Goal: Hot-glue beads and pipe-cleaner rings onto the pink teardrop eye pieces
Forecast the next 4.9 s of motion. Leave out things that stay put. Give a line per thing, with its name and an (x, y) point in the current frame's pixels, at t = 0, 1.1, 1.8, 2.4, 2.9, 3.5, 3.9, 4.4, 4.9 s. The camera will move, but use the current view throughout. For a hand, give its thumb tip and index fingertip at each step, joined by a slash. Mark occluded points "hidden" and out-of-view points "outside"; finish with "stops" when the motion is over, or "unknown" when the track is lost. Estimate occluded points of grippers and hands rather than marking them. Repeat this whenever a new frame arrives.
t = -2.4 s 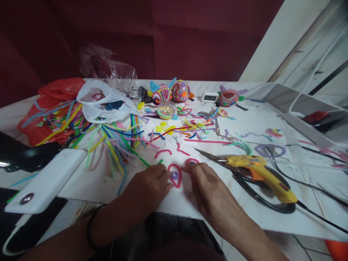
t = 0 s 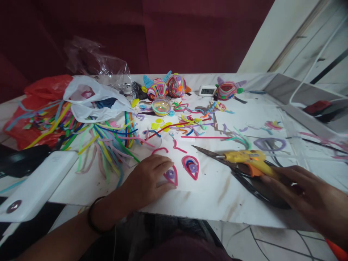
yellow hot glue gun: (254, 160) hidden (229, 125) (201, 142) (199, 150) (199, 152) (200, 151) (201, 152) (197, 151)
left hand: (173, 183)/(175, 165) (165, 183)/(169, 168) (172, 185)/(164, 169) (170, 184)/(165, 172) (170, 183)/(164, 171) (172, 183)/(165, 169) stops

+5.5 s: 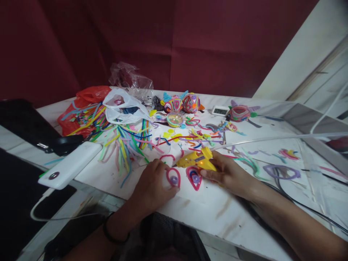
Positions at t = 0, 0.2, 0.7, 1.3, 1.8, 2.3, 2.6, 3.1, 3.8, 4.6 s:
yellow hot glue gun: (200, 159) (199, 159) (198, 158) (198, 159) (199, 159) (200, 160) (202, 159) (202, 160) (203, 161) (207, 164)

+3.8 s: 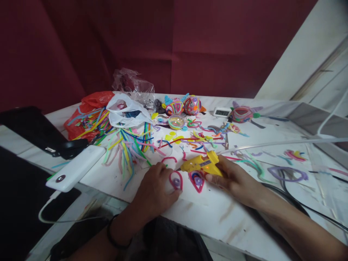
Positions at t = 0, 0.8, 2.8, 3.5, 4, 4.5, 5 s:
yellow hot glue gun: (205, 163) (210, 167) hidden (257, 179) (257, 179) (257, 177) (237, 173)
right hand: (205, 177)/(205, 166) (211, 177)/(212, 172) unknown

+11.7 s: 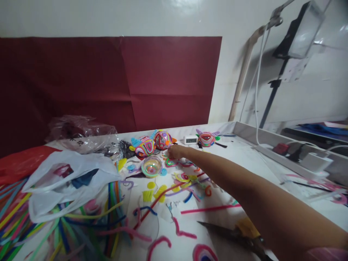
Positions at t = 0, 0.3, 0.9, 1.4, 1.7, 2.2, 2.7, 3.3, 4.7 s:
short orange pipe cleaner: hidden hidden (189, 154) (203, 173) (211, 195) outside hidden hidden hidden
right hand: (167, 159)/(166, 155) (173, 157)/(172, 154) (191, 154)/(188, 152) (215, 182)/(211, 176) (230, 211)/(223, 201) unknown

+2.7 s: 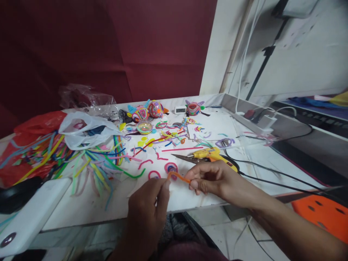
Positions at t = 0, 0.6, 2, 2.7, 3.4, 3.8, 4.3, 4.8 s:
short orange pipe cleaner: (179, 175) (185, 189) (178, 195) (176, 197) (171, 193) (165, 192) (174, 189) (172, 191)
left hand: (167, 184)/(170, 188) (177, 197)/(181, 189) (169, 208)/(175, 203) (169, 214)/(173, 209) (164, 204)/(169, 201) (160, 200)/(166, 205) (165, 196)/(172, 197) (170, 198)/(174, 199)
right hand: (190, 185)/(187, 182) (194, 187)/(192, 186) (183, 190)/(183, 196) (180, 188)/(182, 195) (177, 192)/(176, 196) (196, 168)/(194, 172) (197, 177)/(191, 180) (180, 199)/(172, 197)

